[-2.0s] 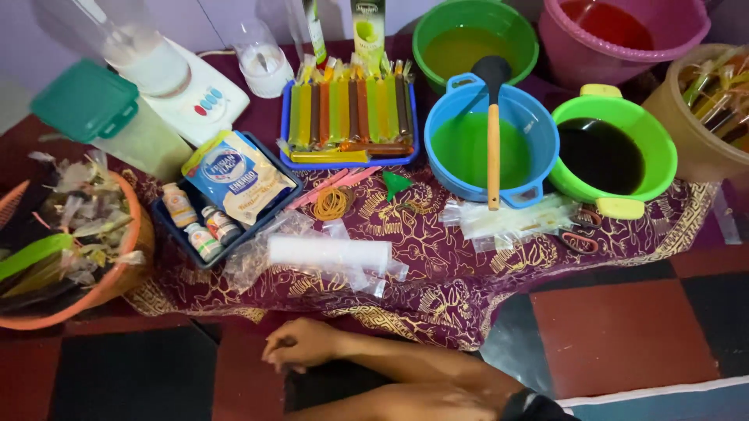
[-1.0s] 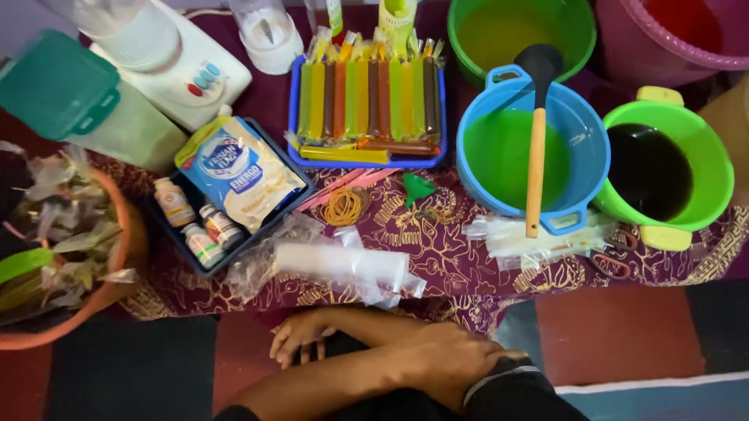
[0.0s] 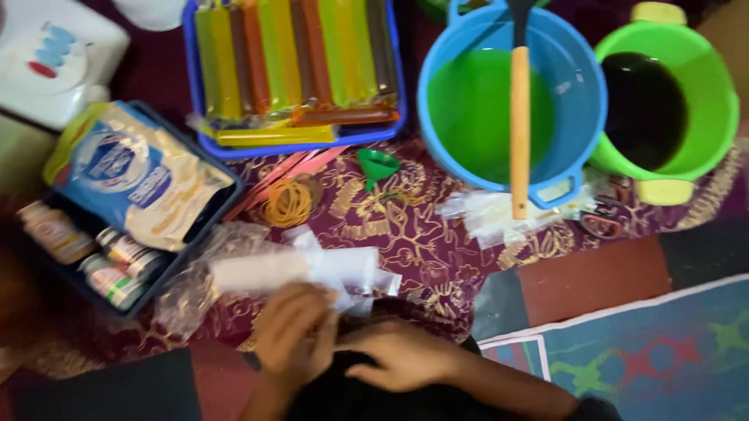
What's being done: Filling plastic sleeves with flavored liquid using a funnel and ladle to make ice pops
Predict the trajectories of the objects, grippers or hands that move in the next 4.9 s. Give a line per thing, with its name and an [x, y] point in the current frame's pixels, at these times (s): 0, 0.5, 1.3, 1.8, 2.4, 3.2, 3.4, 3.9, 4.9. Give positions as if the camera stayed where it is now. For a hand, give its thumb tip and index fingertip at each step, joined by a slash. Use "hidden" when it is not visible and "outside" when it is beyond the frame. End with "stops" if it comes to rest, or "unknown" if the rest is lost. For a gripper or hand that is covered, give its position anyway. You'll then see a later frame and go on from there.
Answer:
left hand: [333, 309]/[330, 305] [282, 287]/[282, 280] [316, 269]/[279, 258] [321, 276]/[287, 263] [312, 272]/[279, 258] [302, 281]/[271, 262] [301, 279]/[273, 262] [301, 277]/[272, 258] [297, 271]/[279, 256]
right hand: [362, 374]/[345, 353] [508, 232]/[528, 210] [499, 223]/[503, 222] [501, 229]/[506, 228] [501, 220]/[506, 221] [499, 229]/[509, 223] [502, 230]/[510, 222] [501, 231]/[507, 225] [502, 237]/[515, 234]

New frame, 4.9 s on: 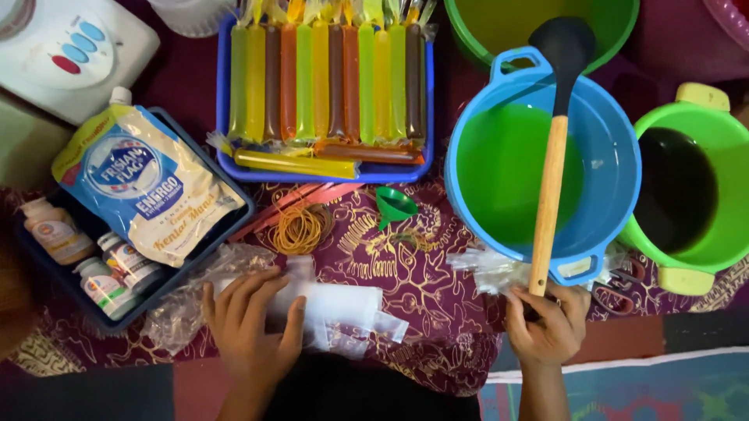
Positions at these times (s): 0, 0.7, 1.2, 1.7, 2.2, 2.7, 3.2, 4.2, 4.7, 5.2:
clear plastic ice pop sleeve: hidden hidden hidden [541, 317] [519, 362] [393, 322] [340, 311] [324, 338] [344, 361] [354, 353]
left hand: [299, 297]/[284, 280] [307, 303]/[285, 282] [304, 306]/[285, 288] [298, 319]/[281, 297] [286, 319]/[268, 301] [364, 336]/[367, 287] [228, 319]/[254, 276] [191, 400]/[193, 402] [219, 393]/[224, 378] unknown
right hand: [508, 287]/[521, 288] [511, 296]/[525, 295] [513, 301]/[528, 299] [544, 325]/[543, 327] [590, 404]/[580, 386] [427, 318]/[431, 307] [405, 304]/[407, 292] [384, 346]/[380, 335] [414, 346]/[413, 332] [403, 332]/[397, 325]

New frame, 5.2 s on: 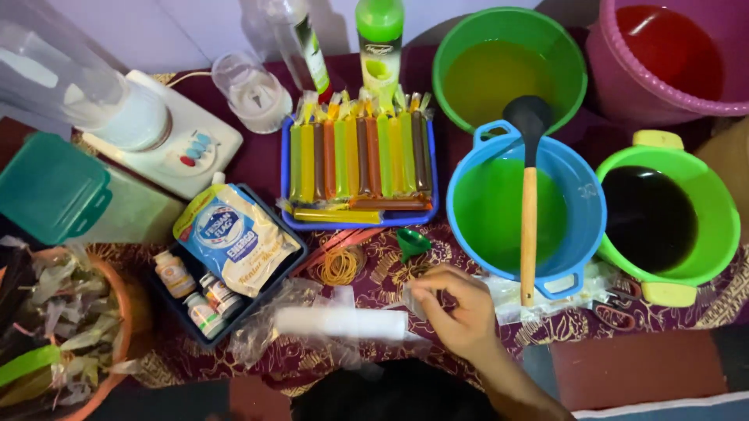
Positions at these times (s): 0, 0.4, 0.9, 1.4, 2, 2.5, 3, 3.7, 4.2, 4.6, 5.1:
small green funnel: [411, 243] [411, 243] [411, 243] [411, 243] [411, 243] [411, 243] [415, 243] [393, 131] [384, 118] [382, 115] [354, 116]
clear plastic ice pop sleeve: [380, 310] [380, 296] [404, 255] [378, 265] [386, 325] [376, 250] [287, 171] [326, 145] [336, 144] [340, 148] [339, 157]
right hand: [416, 296]/[410, 289] [403, 293]/[392, 282] [429, 248]/[423, 238] [439, 234]/[433, 227] [408, 323]/[405, 313] [436, 285]/[437, 254] [423, 267]/[430, 248] [410, 182]/[416, 159] [401, 163]/[406, 148] [399, 155]/[399, 138] [370, 157]/[365, 137]

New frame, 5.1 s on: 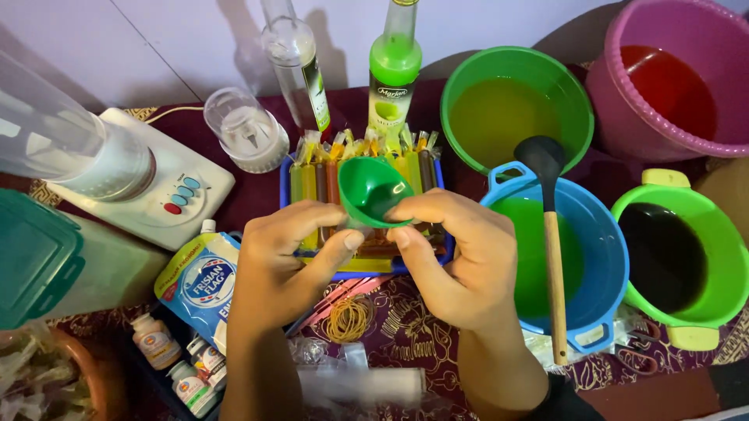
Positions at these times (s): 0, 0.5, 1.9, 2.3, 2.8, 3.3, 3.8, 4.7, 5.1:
small green funnel: [374, 192] [351, 203] [157, 222] [150, 228] [164, 225] [280, 216] [445, 272] [456, 220] [451, 216]
black ladle with wooden handle: [552, 243] [552, 243] [563, 237] [575, 246] [617, 250] [663, 243] outside [718, 110] [729, 110]
clear plastic ice pop sleeve: [355, 232] [348, 248] [274, 275] [277, 289] [278, 280] [334, 277] [418, 319] [425, 278] [423, 274]
left hand: [353, 243]/[349, 228] [349, 238]/[315, 175] [209, 225]/[103, 198] [198, 244]/[138, 203] [214, 250]/[188, 233] [296, 246]/[212, 190] [397, 299]/[362, 218] [410, 259]/[385, 187] [406, 256]/[379, 184]
right hand: [396, 237]/[391, 218] [384, 246]/[377, 229] [552, 305]/[542, 280] [579, 317]/[560, 292] [592, 299]/[621, 292] [657, 294]/[673, 275] outside [732, 119]/[727, 115] outside

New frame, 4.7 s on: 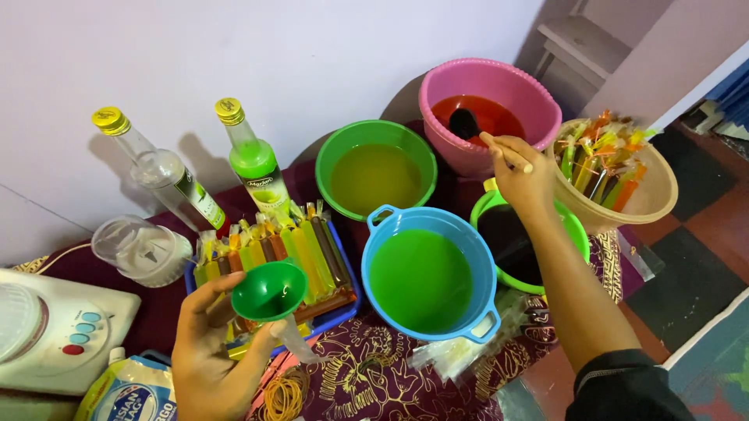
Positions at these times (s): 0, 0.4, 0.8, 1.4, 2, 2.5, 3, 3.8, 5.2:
small green funnel: [269, 292] [264, 292] [262, 292] [267, 288] [277, 276] [266, 274] [253, 277] [244, 281] [240, 288]
black ladle with wooden handle: [491, 143] [501, 140] [516, 138] [531, 130] [460, 198] [412, 260] [397, 286] [394, 299] [382, 317]
clear plastic ice pop sleeve: [297, 344] [294, 341] [290, 342] [286, 341] [280, 332] [269, 334] [254, 338] [244, 347] [237, 343]
left hand: [281, 332]/[239, 279] [276, 331]/[232, 278] [274, 331]/[231, 280] [278, 330]/[236, 278] [280, 311]/[246, 265] [271, 308]/[231, 265] [260, 305]/[213, 266] [251, 301]/[203, 272] [246, 301]/[192, 281]
right hand: [497, 148]/[495, 145] [517, 142]/[516, 138] [543, 133]/[543, 134] [576, 127]/[565, 124] [546, 190]/[528, 188] [498, 280]/[490, 258] [470, 328]/[469, 306] [460, 369]/[451, 338] [441, 406]/[444, 367]

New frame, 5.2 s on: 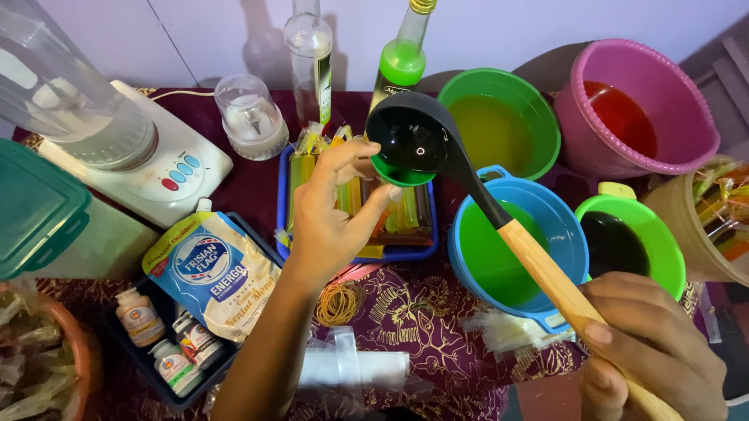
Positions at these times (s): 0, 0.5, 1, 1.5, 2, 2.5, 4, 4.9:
small green funnel: [404, 174] [401, 173] [399, 171] [410, 161] [412, 159] [411, 163] [416, 164] [410, 171]
black ladle with wooden handle: [538, 260] [535, 260] [532, 259] [730, 163] [674, 144] [657, 142] [710, 158] [588, 237]
clear plastic ice pop sleeve: [380, 225] [380, 223] [379, 220] [396, 213] [411, 209] [412, 210] [401, 214] [385, 224]
left hand: [395, 191]/[371, 147] [395, 191]/[371, 147] [392, 192]/[366, 147] [398, 196]/[377, 147] [398, 197]/[383, 144] stops
right hand: [589, 361]/[597, 328] [580, 358]/[592, 330] [586, 360]/[587, 334] outside [678, 165]/[683, 157] [660, 158]/[667, 151] outside [695, 318]/[690, 285]

